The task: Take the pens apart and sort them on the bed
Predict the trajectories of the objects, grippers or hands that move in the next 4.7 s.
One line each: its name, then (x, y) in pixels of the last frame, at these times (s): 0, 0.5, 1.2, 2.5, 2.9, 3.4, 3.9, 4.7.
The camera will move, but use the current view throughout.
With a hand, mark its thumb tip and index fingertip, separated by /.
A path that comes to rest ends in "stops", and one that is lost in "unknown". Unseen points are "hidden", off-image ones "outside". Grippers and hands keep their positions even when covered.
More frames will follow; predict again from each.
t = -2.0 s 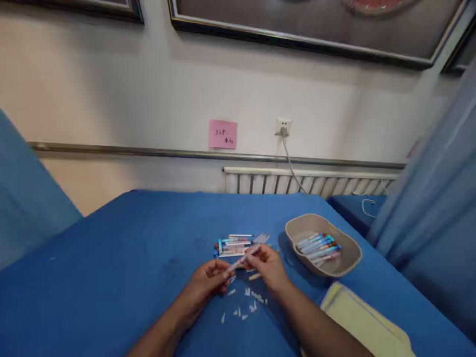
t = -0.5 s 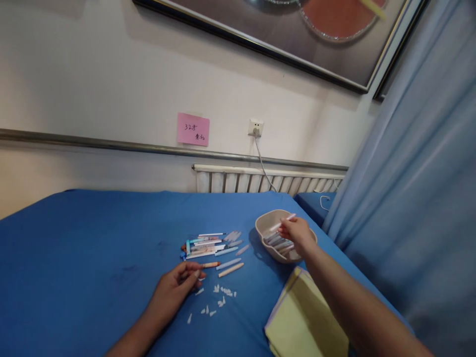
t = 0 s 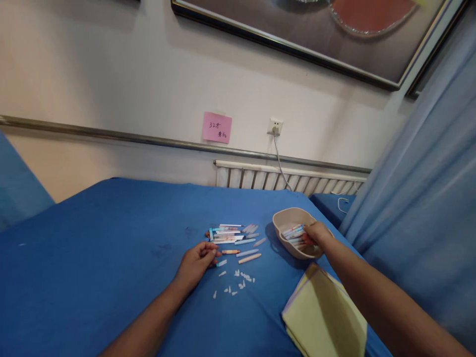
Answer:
white pen refill: hidden hidden hidden (227, 251) (224, 254) (227, 249) (248, 232) (263, 222)
left hand: (220, 250)/(217, 250) (211, 246)/(210, 244) (216, 249)/(216, 249) (215, 256)/(219, 255) (213, 256)/(212, 260) (216, 253)/(218, 252) (224, 257)/(227, 251) (251, 263)/(254, 260)
right hand: (301, 227)/(300, 230) (265, 222)/(264, 219) (257, 239)/(255, 238) (251, 240)/(250, 245) (248, 248)/(244, 248) (243, 247)/(237, 239) (253, 239)/(251, 241) (261, 225)/(261, 228)

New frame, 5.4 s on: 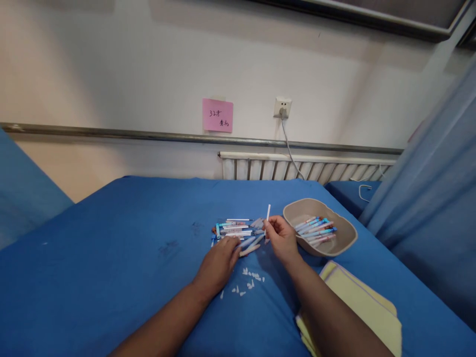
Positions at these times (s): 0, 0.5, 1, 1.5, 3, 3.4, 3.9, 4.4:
white pen refill: (268, 218) (257, 229) (261, 227) (261, 228) (211, 234) (216, 235) (218, 237) (225, 242)
light blue pen barrel: (250, 246) (214, 238) (228, 244) (234, 249) (201, 251) (204, 250) (202, 256) (209, 252)
orange pen section with red tip: (237, 253) (237, 253) hidden hidden (235, 251) (237, 251) (239, 248) (244, 241)
left hand: (241, 249)/(245, 246) (227, 234)/(229, 236) (238, 243)/(242, 242) (243, 250)/(248, 249) (212, 237)/(219, 238) (215, 238)/(222, 239) (219, 240)/(221, 243) (227, 246)/(228, 248)
right hand: (265, 222)/(265, 226) (256, 230)/(252, 235) (260, 227)/(257, 232) (260, 228)/(258, 233) (243, 256)/(239, 260) (246, 250)/(241, 247) (241, 251)/(237, 243) (248, 239)/(245, 235)

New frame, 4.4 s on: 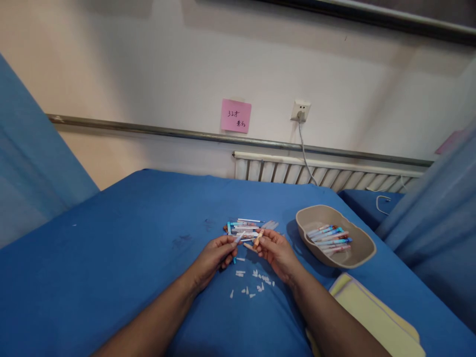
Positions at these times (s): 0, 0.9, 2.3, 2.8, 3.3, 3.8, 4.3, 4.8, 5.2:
white pen refill: (238, 239) (247, 243) hidden hidden hidden hidden hidden hidden hidden
light blue pen barrel: (231, 246) (237, 248) (237, 258) (234, 254) (238, 254) (242, 257) (237, 251) (223, 237) hidden
orange pen section with red tip: (257, 240) (260, 237) (253, 255) (256, 255) (257, 254) (254, 254) (253, 246) (232, 225) (237, 236)
left hand: (240, 243)/(240, 245) (246, 250)/(245, 251) (246, 261)/(249, 261) (244, 258)/(240, 255) (242, 246)/(240, 260) (245, 254)/(240, 261) (241, 254)/(243, 256) (230, 236)/(231, 237) (237, 248)/(238, 249)
right hand: (261, 239)/(258, 234) (263, 234)/(259, 240) (252, 254)/(256, 262) (251, 259)/(250, 258) (252, 255)/(248, 258) (252, 255)/(250, 257) (252, 251)/(251, 245) (250, 252)/(245, 249) (243, 261)/(238, 260)

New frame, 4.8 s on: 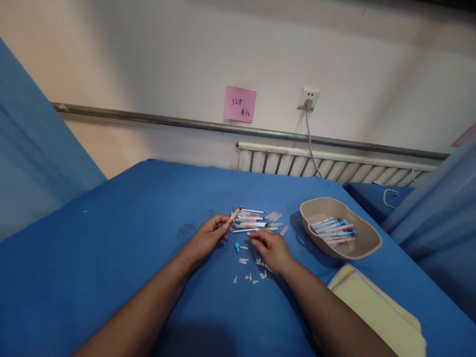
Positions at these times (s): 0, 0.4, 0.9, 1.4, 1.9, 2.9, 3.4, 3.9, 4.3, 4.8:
orange pen section with red tip: (235, 214) (240, 225) (241, 227) (241, 224) (247, 231) (248, 236) (239, 223) (243, 228) (247, 232) (247, 233)
turquoise pen topper: (237, 247) (237, 247) (237, 247) (237, 247) hidden hidden hidden (265, 221) (263, 222) (258, 227)
left hand: (233, 224)/(234, 226) (240, 236)/(241, 238) (241, 238)/(244, 238) (240, 235)/(243, 234) (245, 235)/(253, 235) (246, 238)/(247, 251) (240, 226)/(241, 235) (243, 233)/(244, 241) (246, 237)/(246, 247) (246, 239)/(246, 249)
right hand: (252, 241)/(247, 238) (245, 249)/(240, 248) (251, 250)/(244, 249) (249, 249)/(243, 249) (266, 226)/(259, 226) (255, 231)/(257, 233) (236, 252)/(234, 247) (263, 224)/(265, 220) (264, 224)/(265, 219) (260, 229)/(260, 222)

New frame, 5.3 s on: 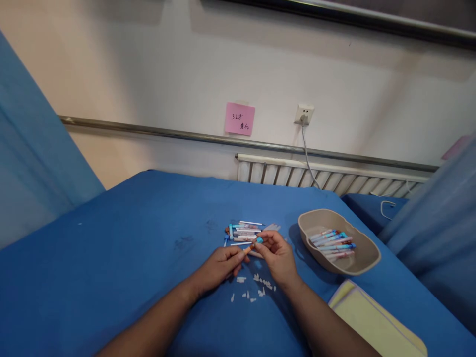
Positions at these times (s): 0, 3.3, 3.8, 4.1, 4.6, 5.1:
peach pen barrel: (256, 255) (256, 255) (256, 255) (256, 255) (245, 249) (237, 251)
right hand: (256, 244)/(258, 236) (277, 224)/(275, 222) (270, 236)/(265, 233) (260, 246)/(258, 242) (245, 258)/(248, 257) (242, 259)/(237, 257)

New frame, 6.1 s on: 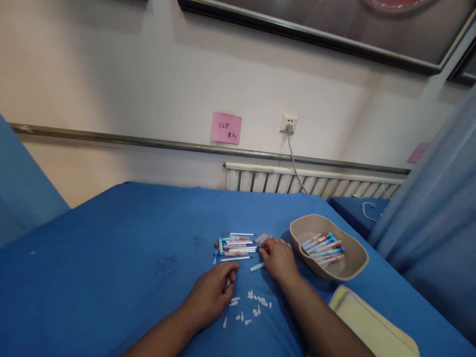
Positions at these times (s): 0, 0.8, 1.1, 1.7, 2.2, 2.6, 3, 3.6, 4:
peach pen barrel: (228, 282) (230, 283) (230, 284) (241, 288) stops
white pen refill: (235, 259) (235, 259) (235, 259) (235, 259) (244, 263) (245, 248) (262, 240) (261, 249) (257, 254)
left hand: (230, 285)/(241, 270) (230, 290)/(244, 275) (232, 290)/(246, 277) (235, 276)/(242, 272) (241, 272)/(243, 274) (238, 265)/(238, 267) (236, 262)/(236, 264) (240, 265)/(238, 267) (240, 265)/(236, 263)
right hand: (264, 250)/(263, 249) (268, 254)/(266, 256) (268, 250)/(267, 252) (255, 258)/(250, 259) (253, 263)/(250, 263) (258, 261)/(250, 259) (252, 247)/(248, 253) (247, 252)/(250, 254) (243, 260)/(246, 262)

